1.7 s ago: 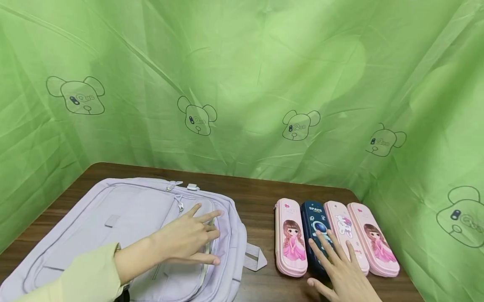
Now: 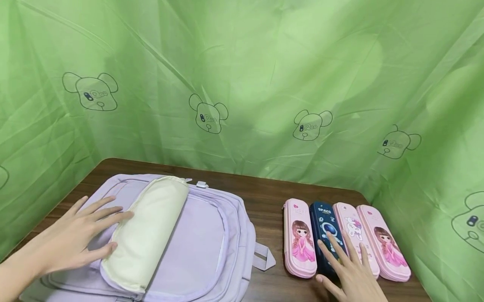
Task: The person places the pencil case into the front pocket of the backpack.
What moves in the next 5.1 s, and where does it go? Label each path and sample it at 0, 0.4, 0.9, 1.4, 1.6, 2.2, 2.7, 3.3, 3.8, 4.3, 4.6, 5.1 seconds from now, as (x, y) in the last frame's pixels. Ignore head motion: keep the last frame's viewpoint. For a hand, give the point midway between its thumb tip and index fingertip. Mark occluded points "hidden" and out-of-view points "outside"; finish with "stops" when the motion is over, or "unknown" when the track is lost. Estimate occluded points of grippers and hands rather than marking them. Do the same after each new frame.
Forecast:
pink pencil case with doll picture: (299, 237) (299, 237) (297, 233) (285, 229) (284, 228) (232, 257) (205, 267) (185, 270) (180, 267) (181, 267) (175, 267) (170, 267)
left hand: (121, 232) (117, 235) (114, 235) (114, 234) (114, 235) (112, 234) stops
right hand: (317, 261) (301, 251) (289, 242) (277, 242) (278, 240) (244, 277) (225, 286) (196, 290) (201, 276) (207, 277) (200, 276) (193, 269)

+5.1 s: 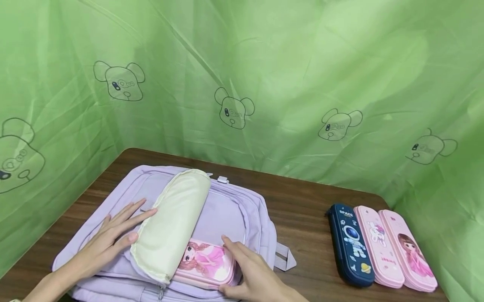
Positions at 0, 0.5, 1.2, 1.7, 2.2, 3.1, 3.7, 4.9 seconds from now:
lavender backpack's front pocket flap with cream lining: (172, 224) (172, 225) (174, 225) (177, 228) (177, 226) (180, 226) (183, 225) hidden
dark blue astronaut pencil case: (352, 243) (352, 243) (352, 243) (352, 243) (352, 243) (341, 238) (341, 239) (304, 222)
right hand: (219, 265) (203, 261) (213, 264) (210, 264) (308, 237) (337, 252) (339, 250) (309, 240)

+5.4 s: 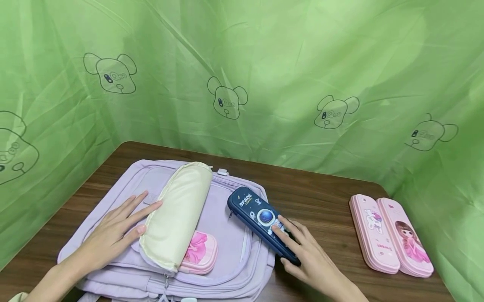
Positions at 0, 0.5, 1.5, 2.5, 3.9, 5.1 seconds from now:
dark blue astronaut pencil case: (267, 225) (264, 223) (257, 224) (249, 224) (235, 221) (224, 220)
right hand: (278, 244) (279, 244) (275, 241) (268, 239) (254, 236) (237, 234)

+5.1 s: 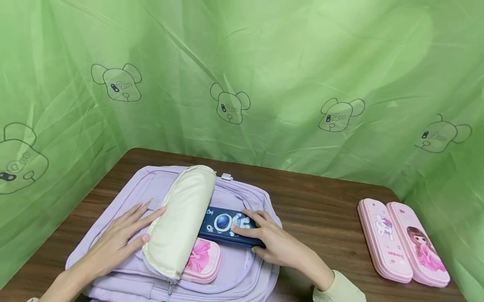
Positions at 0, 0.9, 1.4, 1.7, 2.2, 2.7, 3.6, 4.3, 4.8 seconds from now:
dark blue astronaut pencil case: (226, 226) (219, 225) (219, 225) (217, 225) (214, 224) stops
right hand: (241, 240) (234, 237) (244, 236) (236, 236) (223, 233) (218, 231) (232, 239) (227, 242) (227, 246)

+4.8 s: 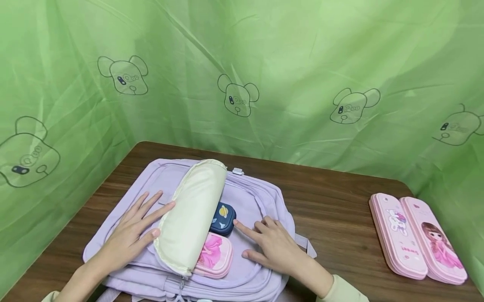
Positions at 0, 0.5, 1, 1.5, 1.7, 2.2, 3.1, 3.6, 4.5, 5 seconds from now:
right hand: (237, 241) (230, 240) (231, 239) (238, 229) (236, 228) (235, 227) (260, 232) (326, 218) (390, 236) (384, 238)

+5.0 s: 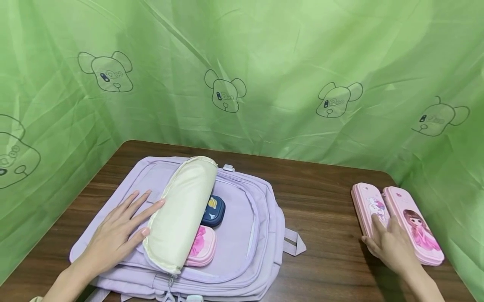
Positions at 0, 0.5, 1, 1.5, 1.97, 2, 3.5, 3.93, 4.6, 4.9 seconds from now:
pink pencil case with white bunny picture: (376, 218) (372, 217) (363, 211) (298, 209) (260, 228) (259, 228) (252, 225) stops
right hand: (369, 226) (367, 228) (364, 221) (309, 230) (275, 252) (274, 253) (265, 252) stops

